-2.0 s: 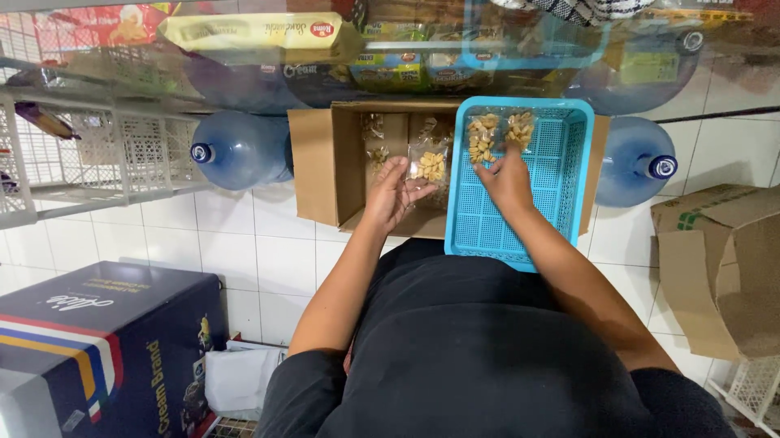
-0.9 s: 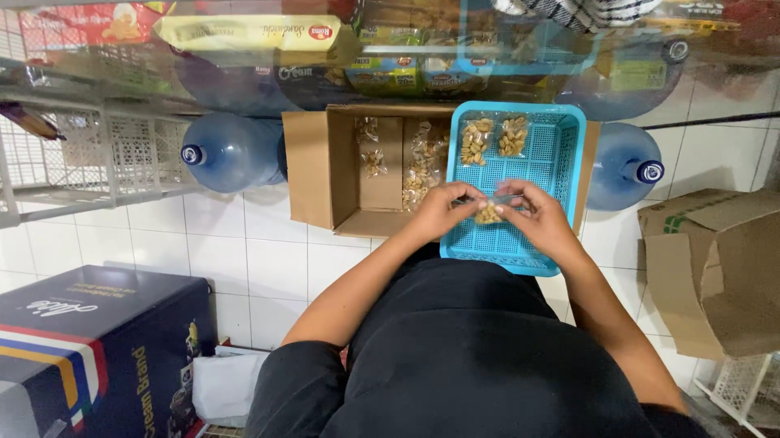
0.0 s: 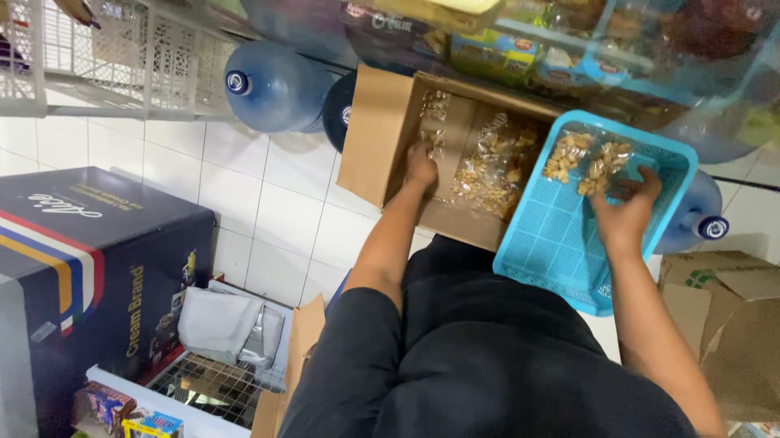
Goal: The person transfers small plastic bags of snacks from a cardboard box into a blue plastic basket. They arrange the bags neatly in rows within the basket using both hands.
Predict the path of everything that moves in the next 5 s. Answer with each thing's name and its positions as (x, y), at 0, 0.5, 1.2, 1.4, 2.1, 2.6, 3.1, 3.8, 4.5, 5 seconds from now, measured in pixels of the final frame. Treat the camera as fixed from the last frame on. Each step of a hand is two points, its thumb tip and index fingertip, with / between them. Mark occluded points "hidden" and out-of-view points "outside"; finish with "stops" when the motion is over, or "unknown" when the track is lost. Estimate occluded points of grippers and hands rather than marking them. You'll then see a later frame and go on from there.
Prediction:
small clear bag of nuts: (430, 142) (417, 134) (506, 197) (523, 224) (552, 178) (548, 171) stops
small clear bag of nuts: (435, 106) (435, 106) (435, 106) (435, 106) (435, 106) (427, 110) (438, 108) (584, 189) (594, 193) (575, 182)
left hand: (428, 152)/(430, 140) (424, 142)/(425, 129) (506, 214)/(512, 202) (508, 217)/(514, 207) (438, 147)/(433, 134) (445, 117)/(430, 114) (435, 113)/(433, 114) (519, 208)/(519, 188) (554, 190)/(577, 132) (455, 160)/(449, 148)
right hand: (591, 186)/(638, 170) (603, 199)/(645, 178) (523, 210)/(526, 189) (533, 230)/(535, 218) (560, 189)/(572, 182) (555, 177)/(572, 170) (568, 181)/(579, 171) (591, 194)/(588, 186) (575, 209)/(619, 174) (574, 201)/(631, 166)

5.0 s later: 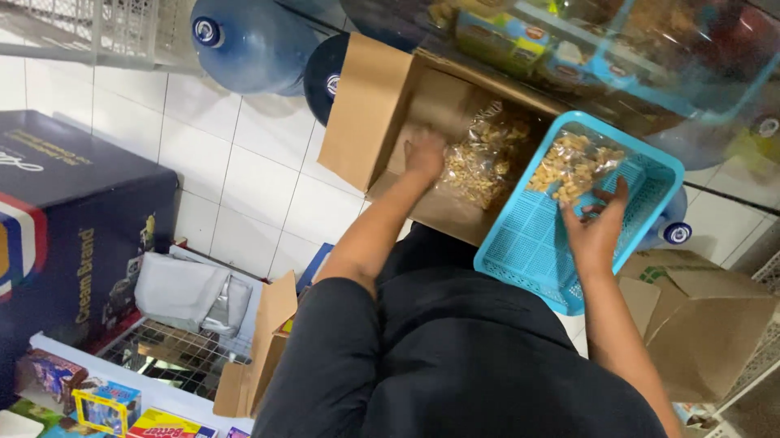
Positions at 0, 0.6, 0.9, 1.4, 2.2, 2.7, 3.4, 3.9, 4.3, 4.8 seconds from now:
small clear bag of nuts: hidden hidden (473, 167) (453, 166) (490, 209) (567, 218) (535, 185) stops
small clear bag of nuts: hidden hidden hidden hidden hidden hidden hidden hidden (464, 150) (497, 179)
left hand: (444, 149)/(439, 135) (493, 165)/(470, 169) (473, 162)/(474, 162) (471, 176)/(472, 168) (478, 189)/(481, 193) (478, 189)/(485, 184) (505, 223)/(528, 201) (461, 135)/(464, 117) (460, 141)/(462, 140) (477, 172)/(480, 167)
right hand: (561, 206)/(622, 178) (566, 208)/(619, 181) (566, 210)/(619, 183) (563, 213)/(615, 184) (501, 235)/(506, 205) (562, 223)/(571, 211) (530, 208)/(555, 177) (545, 215)/(563, 193) (545, 219)/(556, 204) (526, 193)/(527, 174)

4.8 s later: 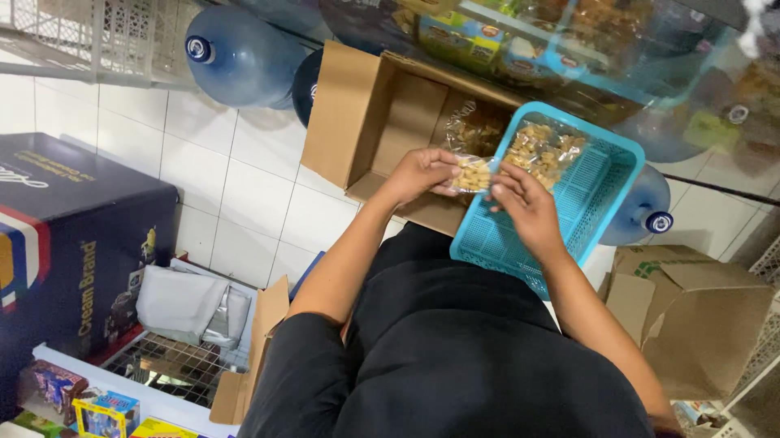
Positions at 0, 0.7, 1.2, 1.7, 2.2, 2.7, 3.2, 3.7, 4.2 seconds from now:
small clear bag of nuts: (473, 174) (507, 232) (542, 199) (537, 195) (537, 195) (537, 195) (537, 195) hidden hidden
small clear bag of nuts: hidden hidden hidden hidden (444, 158) (474, 198) (526, 214) (511, 193) (502, 189)
left hand: (455, 169)/(458, 165) (498, 225)/(499, 216) (443, 175)/(446, 160) (433, 151)/(437, 145) (437, 161)/(437, 156) (463, 200)/(470, 191) (478, 222)/(489, 175) (496, 203)/(505, 167) (427, 159)/(430, 149)
right hand: (501, 186)/(501, 168) (509, 232)/(507, 223) (546, 201)/(557, 189) (546, 210)/(580, 186) (538, 209)/(560, 187) (506, 192)/(489, 190) (528, 215)/(532, 203) (510, 203)/(527, 184) (513, 204)/(528, 188)

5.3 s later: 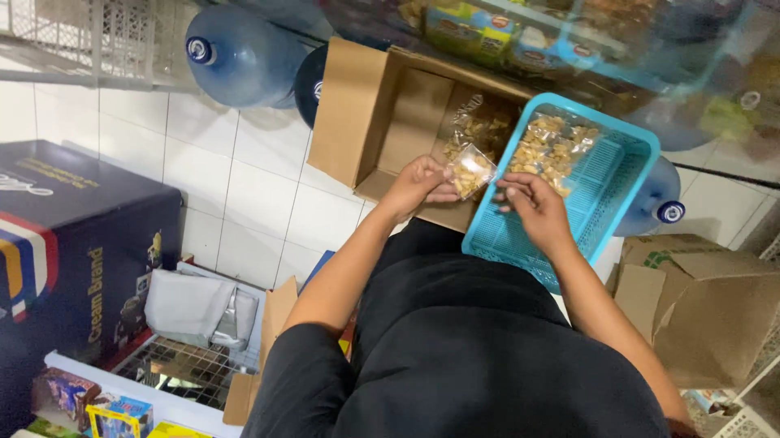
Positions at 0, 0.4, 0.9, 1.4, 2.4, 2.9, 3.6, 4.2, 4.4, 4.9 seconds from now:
small clear bag of nuts: (469, 172) (508, 216) (553, 231) (541, 209) (531, 193) stops
small clear bag of nuts: hidden hidden hidden hidden hidden (459, 153) (438, 144) (508, 184) (523, 204) (494, 205)
left hand: (447, 173)/(442, 174) (482, 204)/(477, 203) (494, 225)/(498, 207) (494, 197)/(524, 170) (455, 151)/(444, 141) (455, 147)/(444, 139) (428, 140)/(433, 131) (478, 181)/(484, 173) (448, 162)/(453, 151) (436, 156)/(441, 149)
right hand: (514, 191)/(508, 179) (531, 212)/(521, 192) (557, 228)/(560, 220) (540, 215)/(569, 187) (555, 208)/(578, 184) (553, 204)/(573, 181) (561, 193)/(579, 169) (537, 185)/(532, 177) (537, 199)/(538, 192) (505, 199)/(512, 191)

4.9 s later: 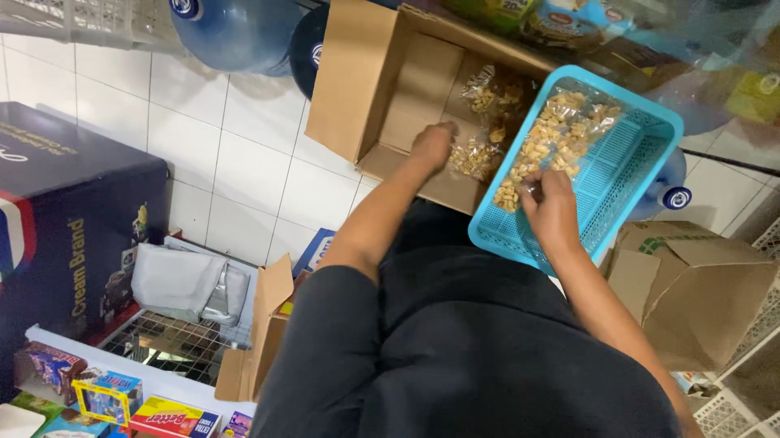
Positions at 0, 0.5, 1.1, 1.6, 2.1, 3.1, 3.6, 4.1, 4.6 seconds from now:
small clear bag of nuts: hidden (461, 152) (495, 170) (576, 217) (559, 227) (562, 196) (554, 189) stops
left hand: (446, 138)/(452, 130) (449, 141)/(450, 142) (470, 173)/(469, 173) (507, 197)/(526, 160) (508, 217)/(542, 165) (523, 189)/(548, 159) (520, 192)/(537, 161) (509, 186)/(512, 143) (498, 131)/(481, 129)
right hand: (523, 189)/(531, 181) (548, 194)/(555, 186) (508, 182)/(506, 161) (580, 216)/(593, 196) (552, 245)/(550, 217) (542, 209)/(601, 173) (543, 200)/(596, 167) (547, 200)/(604, 166) (552, 195)/(612, 161)

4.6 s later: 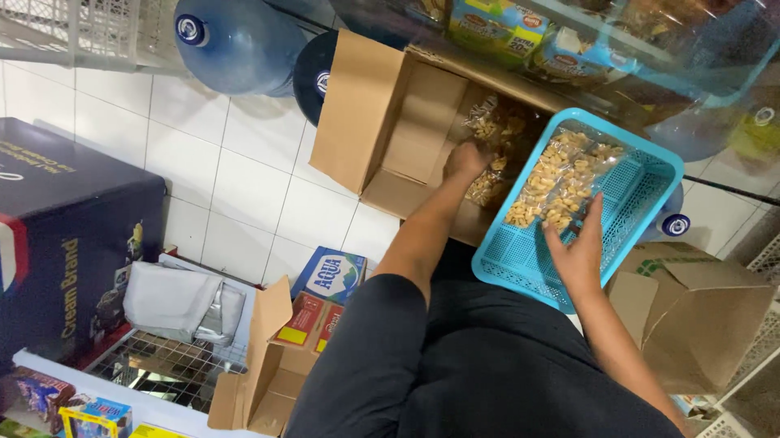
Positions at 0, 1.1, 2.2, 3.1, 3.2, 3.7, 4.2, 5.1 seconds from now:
larger clear bag of brown chips: (490, 156) (599, 188) (626, 172) stops
larger clear bag of yellow chips: hidden hidden (486, 140) (479, 139) (488, 153) (570, 221) (592, 220) (598, 253)
left hand: (495, 157)/(478, 155) (577, 209)/(592, 179) (469, 142)/(470, 129) (449, 148)/(445, 143) (454, 161)/(451, 155) (547, 192)/(545, 187) (541, 211)/(541, 206) (576, 244)/(574, 239)
right hand: (546, 224)/(604, 193) (582, 208)/(607, 183) (608, 209)/(635, 198) (536, 207)/(550, 182) (523, 206)/(551, 167) (575, 236)/(575, 208) (632, 242)/(630, 229) (605, 260)/(616, 231)

